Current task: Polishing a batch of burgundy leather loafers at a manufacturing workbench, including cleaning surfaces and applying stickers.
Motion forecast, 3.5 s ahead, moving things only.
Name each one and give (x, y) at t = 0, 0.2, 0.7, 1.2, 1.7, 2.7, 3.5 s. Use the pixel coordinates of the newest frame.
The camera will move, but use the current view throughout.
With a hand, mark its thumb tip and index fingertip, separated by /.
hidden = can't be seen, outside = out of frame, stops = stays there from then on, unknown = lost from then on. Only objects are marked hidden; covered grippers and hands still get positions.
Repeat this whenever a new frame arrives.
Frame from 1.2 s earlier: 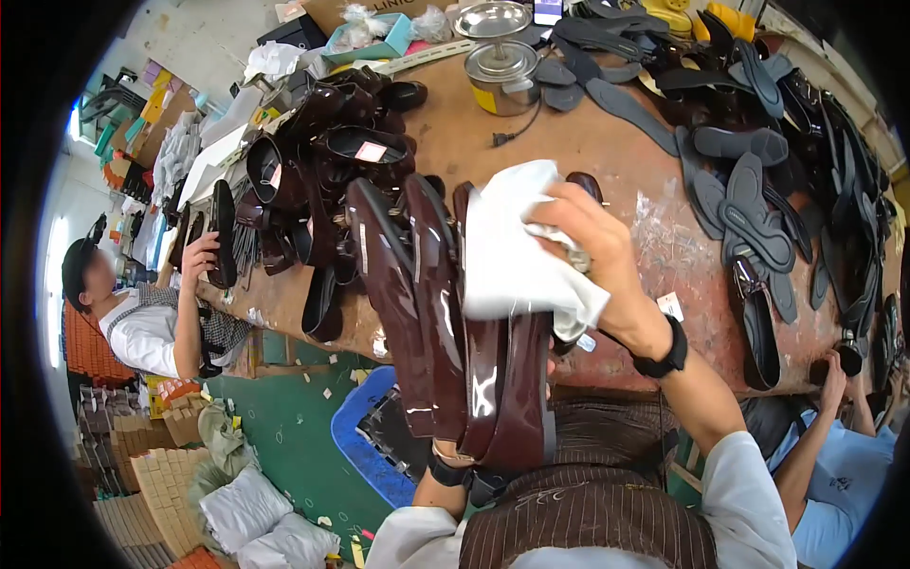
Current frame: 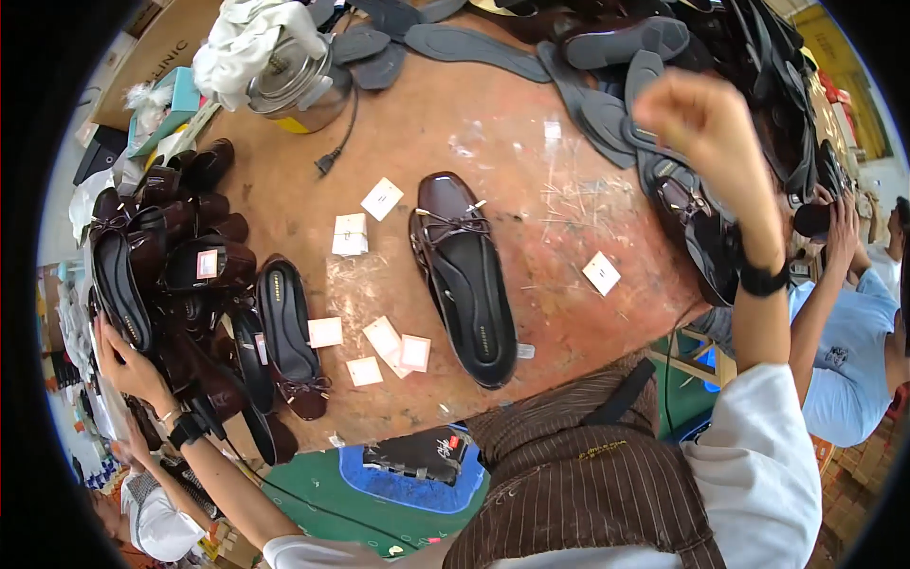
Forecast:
orange-bordered paper label: (414, 353) (414, 353) (414, 353) (414, 353) (406, 355) (529, 432) (572, 448)
left hand: (109, 324)/(101, 312) (207, 358)/(189, 331) (465, 352)/(438, 316) (413, 353)/(393, 349) (397, 357)/(389, 356) (514, 398)/(502, 390) (539, 420)/(548, 417)
right hand: (640, 118)/(634, 112) (648, 216)/(647, 213) (589, 175)/(597, 177) (628, 167)/(623, 159) (630, 224)/(622, 214) (551, 383)/(560, 374) (582, 404)/(553, 398)

